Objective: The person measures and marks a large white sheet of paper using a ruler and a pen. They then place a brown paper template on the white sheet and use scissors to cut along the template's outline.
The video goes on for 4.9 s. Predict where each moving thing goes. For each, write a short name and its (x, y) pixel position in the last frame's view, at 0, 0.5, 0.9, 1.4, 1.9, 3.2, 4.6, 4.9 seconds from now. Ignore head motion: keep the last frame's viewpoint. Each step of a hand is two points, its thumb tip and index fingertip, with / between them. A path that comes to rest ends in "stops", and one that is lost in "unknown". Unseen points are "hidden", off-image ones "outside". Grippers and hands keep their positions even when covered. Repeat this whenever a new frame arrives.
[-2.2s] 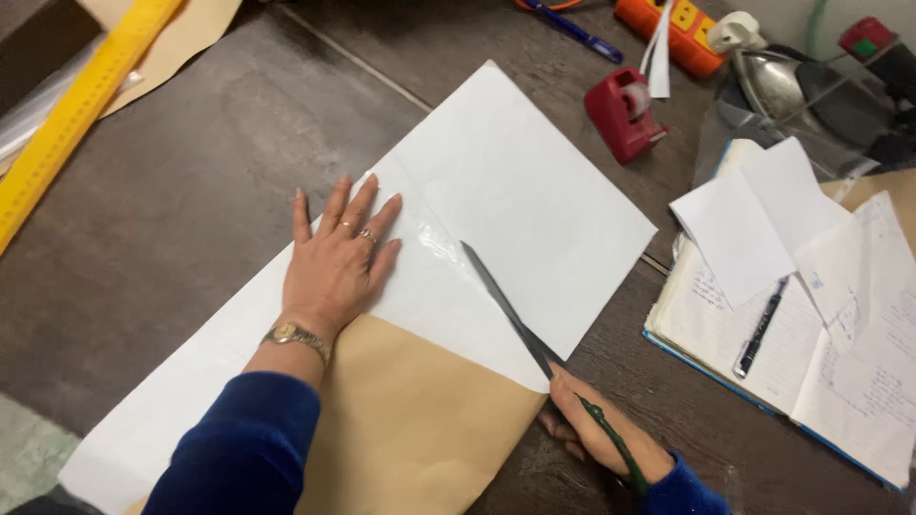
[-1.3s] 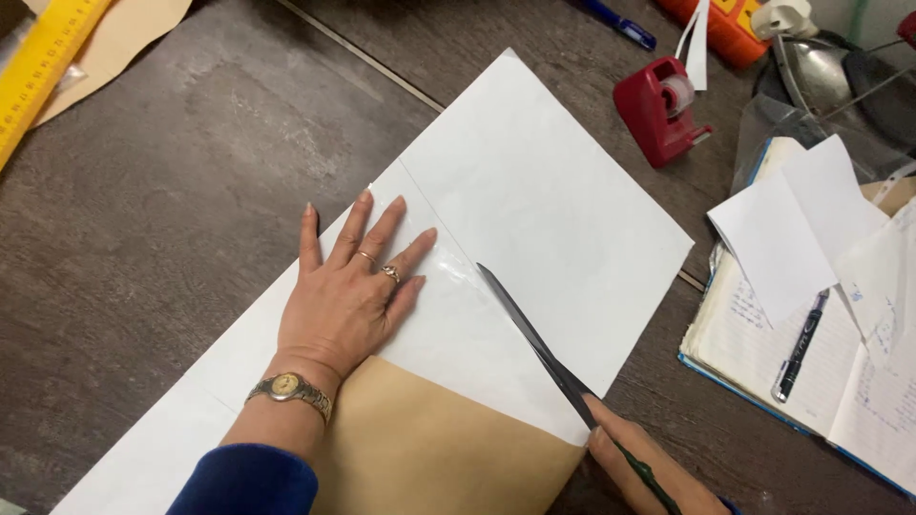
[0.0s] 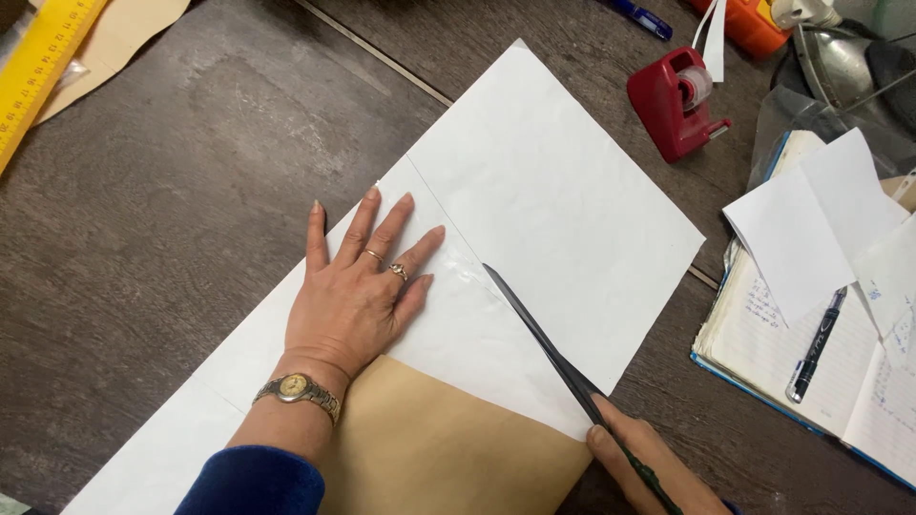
green-handled scissors: (577, 386) (577, 389) (562, 373) (548, 364) (539, 356) (513, 332) (479, 306) (472, 299)
left hand: (429, 280)/(443, 232) (428, 281)/(441, 232) (425, 277)/(435, 225) (421, 274)/(430, 224) (421, 274)/(424, 220) (420, 273)/(401, 209) stops
right hand: (600, 441)/(589, 392) (598, 438)/(577, 386) (589, 415)/(563, 365) (571, 401)/(561, 361) (562, 394)/(561, 355) (540, 356)/(530, 355) (507, 325)/(516, 357) (500, 316)/(519, 348)

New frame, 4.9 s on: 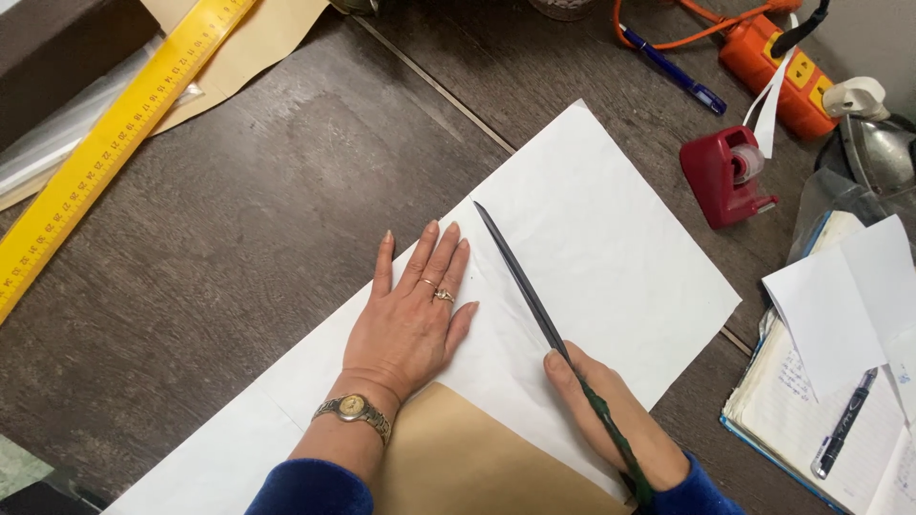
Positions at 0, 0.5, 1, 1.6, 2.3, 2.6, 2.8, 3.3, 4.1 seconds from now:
green-handled scissors: (560, 349) (553, 342) (559, 342) outside outside stops
taped white and brown paper pattern: (421, 429) (421, 429) (421, 429) (421, 429) (421, 429) (421, 429) (421, 429) (395, 430) outside
white paper offcut: (610, 259) (610, 259) (610, 259) (610, 259) (610, 259) (607, 256) (620, 255) outside outside
left hand: (477, 307)/(465, 243) (477, 305)/(464, 243) (477, 304)/(466, 242) (473, 310)/(467, 242) (352, 381)/(311, 298) (220, 507)/(125, 422) (235, 499)/(138, 416) (243, 450)/(162, 380) (271, 467)/(214, 430)
right hand: (548, 357)/(561, 389) (542, 350)/(561, 381) (538, 342)/(562, 377) (827, 514)/outside (720, 362)/(755, 330) (676, 299)/(712, 255) (693, 299)/(699, 267) outside outside

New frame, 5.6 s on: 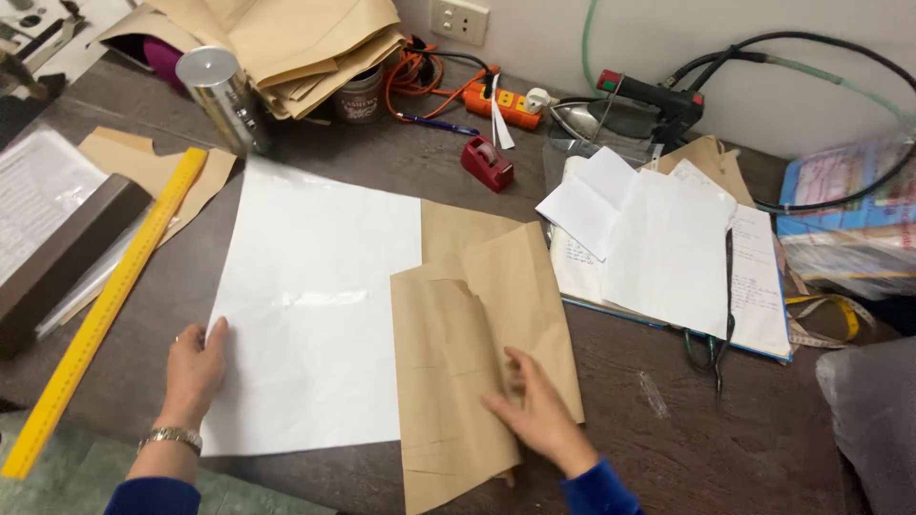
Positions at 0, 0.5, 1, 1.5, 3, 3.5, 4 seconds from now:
taped white and brown paper pattern: (394, 329) (388, 328) (387, 320) (389, 325) (396, 320) (333, 324) (339, 322)
left hand: (221, 323)/(216, 344) (226, 334)/(211, 337) (226, 335)/(230, 337) (229, 341)/(238, 337) (214, 355)/(214, 339) unknown
right hand: (484, 396)/(505, 350) (445, 413)/(475, 369) (449, 405)/(459, 381) (452, 403)/(458, 388) (533, 371)/(536, 366) (562, 401)/(569, 399) (659, 402)/(672, 391)

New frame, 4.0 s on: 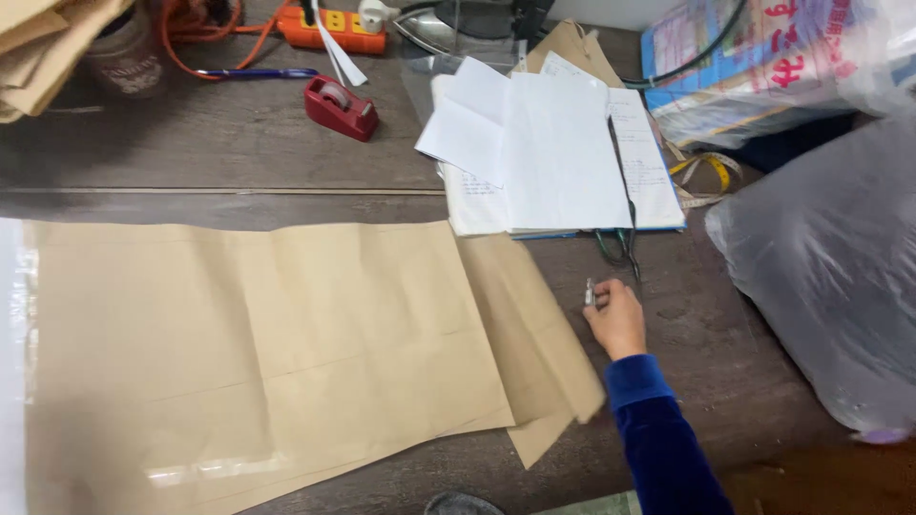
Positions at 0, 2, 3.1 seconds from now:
taped white and brown paper pattern: (229, 358) (334, 342) (312, 349)
strip of clear tape: (590, 293) hidden (613, 284)
left hand: (81, 399)/(50, 347) (350, 424)/(322, 366) (351, 422)/(323, 365)
right hand: (590, 309)/(598, 294) (645, 273)/(653, 263) (493, 355)/(497, 328)

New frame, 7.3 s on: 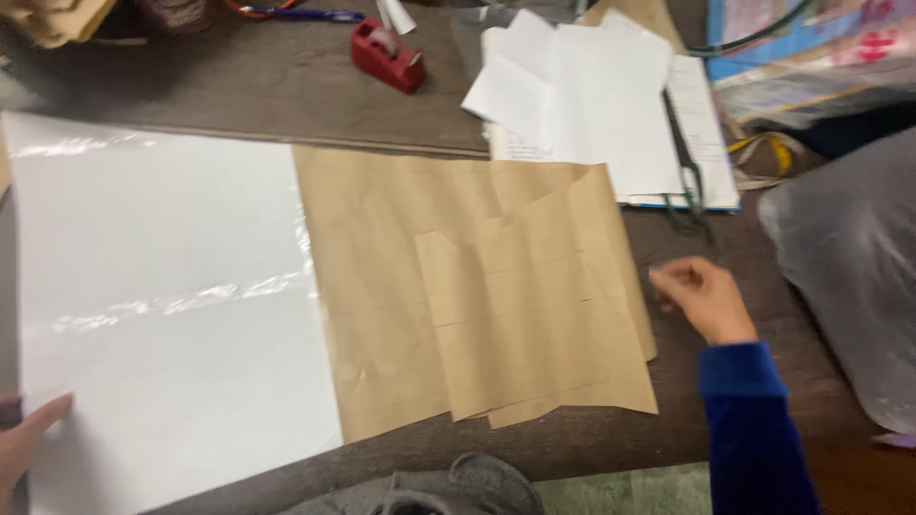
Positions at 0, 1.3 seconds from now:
left hand: (69, 398)/(53, 393) (32, 439)/(2, 467)
right hand: (652, 277)/(661, 276) (637, 298)/(649, 298)

